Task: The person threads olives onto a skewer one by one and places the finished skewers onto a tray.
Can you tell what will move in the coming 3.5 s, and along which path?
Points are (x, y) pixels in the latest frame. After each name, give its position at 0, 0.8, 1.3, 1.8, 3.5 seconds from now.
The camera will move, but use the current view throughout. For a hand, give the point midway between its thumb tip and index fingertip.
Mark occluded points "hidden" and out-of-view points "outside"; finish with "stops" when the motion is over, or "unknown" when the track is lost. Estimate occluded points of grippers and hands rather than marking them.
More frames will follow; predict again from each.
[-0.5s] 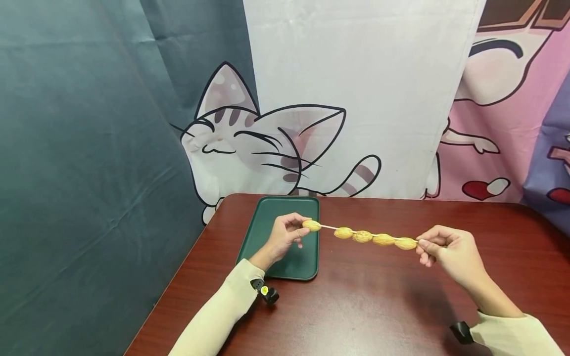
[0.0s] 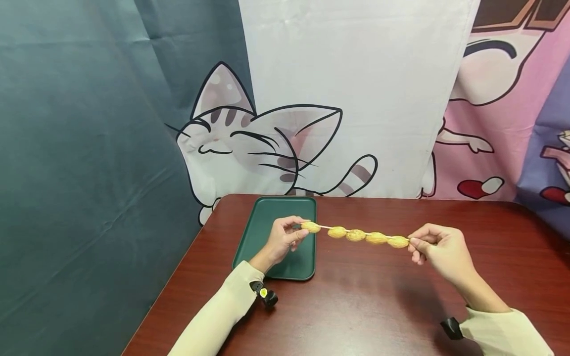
wooden skewer with yellow-green olives: (356, 235) (354, 236) (345, 232) (340, 231) hidden
left hand: (309, 229) (316, 231) (308, 223) (303, 218) (282, 219)
right hand: (410, 243) (409, 243) (396, 245) (391, 250) unknown

